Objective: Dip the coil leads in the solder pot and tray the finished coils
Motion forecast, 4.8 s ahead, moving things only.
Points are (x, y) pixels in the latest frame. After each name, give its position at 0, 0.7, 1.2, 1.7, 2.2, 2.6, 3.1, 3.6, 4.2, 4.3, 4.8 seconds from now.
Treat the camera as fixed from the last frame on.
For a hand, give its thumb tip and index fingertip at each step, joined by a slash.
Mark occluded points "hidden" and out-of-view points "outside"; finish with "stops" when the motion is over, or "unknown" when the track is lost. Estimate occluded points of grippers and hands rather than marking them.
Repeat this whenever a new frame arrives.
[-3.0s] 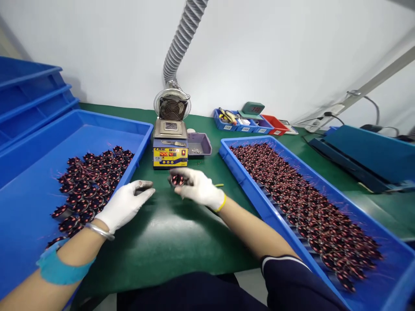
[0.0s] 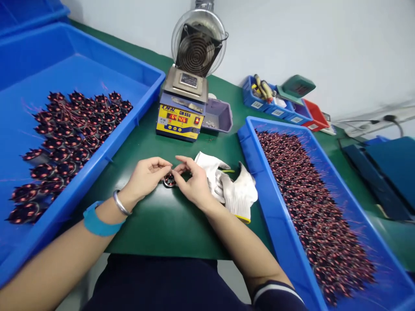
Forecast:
black coil with copper windings: (169, 181) (167, 183) (167, 183) (168, 184) (168, 183) (168, 184) (168, 183) (168, 184) (170, 193) (170, 196) (170, 196)
left hand: (174, 168)/(172, 168) (174, 168)/(171, 169) (175, 169)/(173, 171) (174, 169)/(172, 172) (174, 167)/(170, 171) (175, 170)/(171, 173) (174, 168)/(171, 171) (175, 169)/(171, 173) (180, 180)/(176, 185) (180, 183)/(176, 187) (182, 184)/(177, 188)
right hand: (173, 171)/(173, 157) (171, 175)/(171, 161) (172, 174)/(170, 162) (173, 175)/(167, 162) (172, 174)/(170, 165) (172, 176)/(168, 165) (173, 176)/(170, 165) (173, 176)/(168, 165) (184, 175)/(180, 168) (182, 179)/(177, 176) (189, 178)/(187, 180)

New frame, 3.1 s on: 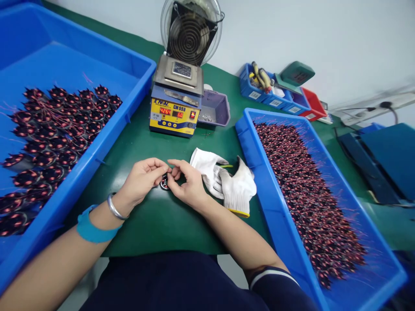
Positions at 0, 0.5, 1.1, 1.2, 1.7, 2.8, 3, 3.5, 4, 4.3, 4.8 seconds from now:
black coil with copper windings: (165, 182) (165, 183) (169, 192) (169, 195) (171, 196) (172, 199) (171, 199) (171, 200) (169, 203) (167, 206) (166, 208)
left hand: (170, 166)/(167, 170) (171, 167)/(167, 172) (177, 179)/(174, 184) (177, 182)/(174, 186) (180, 183)/(175, 187) (181, 186)/(176, 189) (181, 186)/(176, 189) (181, 187)/(176, 190) (181, 190)/(175, 193) (180, 192)/(174, 196) (179, 192)/(173, 197)
right hand: (170, 174)/(166, 163) (170, 175)/(164, 163) (182, 174)/(176, 166) (179, 178)/(174, 174) (187, 176)/(184, 178) (182, 189)/(177, 182) (181, 188)/(177, 185) (182, 187)/(177, 184) (180, 189)/(176, 188) (178, 191)/(178, 193) (182, 193)/(178, 192)

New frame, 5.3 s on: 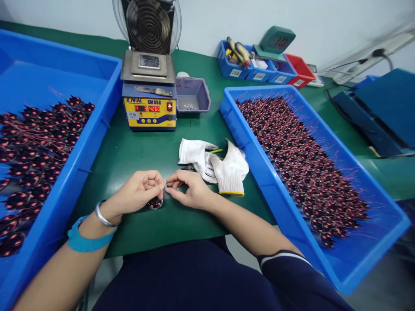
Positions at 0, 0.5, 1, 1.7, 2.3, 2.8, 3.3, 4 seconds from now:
black coil with copper windings: (156, 202) (156, 202) (156, 200) (156, 201) (157, 203) (160, 186) stops
left hand: (169, 186)/(163, 189) (168, 188)/(164, 191) (168, 183)/(162, 188) (168, 184)/(163, 190) (170, 186)/(165, 191) (160, 166)/(155, 169) (164, 177)/(162, 176) (161, 169)/(156, 175)
right hand: (166, 187)/(167, 186) (165, 184)/(169, 190) (167, 184)/(167, 186) (167, 183)/(167, 189) (171, 184)/(171, 186) (157, 197)/(162, 182) (160, 194)/(160, 182) (162, 193)/(161, 182)

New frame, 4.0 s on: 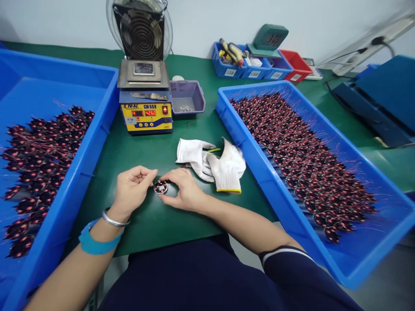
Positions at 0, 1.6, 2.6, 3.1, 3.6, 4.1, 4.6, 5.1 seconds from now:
black coil with copper windings: (161, 187) (132, 38) (132, 40) (166, 17) (287, 139) (185, 191) (162, 187) (155, 184)
green-handled cutting pliers: (212, 151) (212, 151) (212, 151) (212, 151) (212, 151) (212, 151) (212, 151) (193, 175)
white glove with white cuff: (195, 155) (195, 155) (195, 155) (195, 155) (195, 155) (195, 155) (200, 131) (201, 126)
white glove with yellow cuff: (227, 168) (227, 168) (227, 168) (227, 168) (227, 168) (227, 168) (232, 158) (210, 156)
left hand: (158, 171)/(154, 176) (165, 188)/(165, 187) (165, 188)/(164, 187) (163, 183)/(162, 182) (169, 194)/(165, 184) (185, 204)/(173, 182) (172, 186)/(164, 182) (160, 175)/(160, 166)
right hand: (160, 193)/(160, 184) (121, 19)/(136, 31) (120, 22)/(136, 33) outside/(154, 17) (277, 154)/(278, 135) (183, 200)/(189, 182) (213, 140)/(211, 140) (197, 191)/(194, 183)

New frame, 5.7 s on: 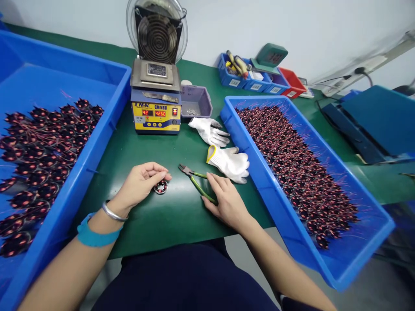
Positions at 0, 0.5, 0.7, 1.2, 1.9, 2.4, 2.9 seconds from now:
green-handled cutting pliers: (198, 181) (189, 177) (196, 176) (185, 172) (189, 170) (183, 167) (183, 169)
right hand: (204, 197)/(205, 175) (204, 180)/(192, 166) (206, 181)/(195, 172) (201, 176)/(190, 163) (197, 174)/(191, 167) (197, 170)/(186, 157) (197, 170)/(184, 159)

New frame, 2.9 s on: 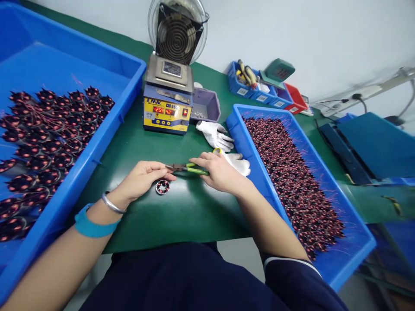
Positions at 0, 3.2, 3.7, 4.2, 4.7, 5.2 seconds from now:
black coil with long leads: hidden hidden hidden outside outside (172, 160)
green-handled cutting pliers: (187, 169) (198, 180) stops
right hand: (202, 172)/(190, 160) (222, 195)/(215, 176) (131, 238)/(121, 222) (137, 238)/(128, 231) (134, 227)/(126, 214) (164, 175)/(167, 151)

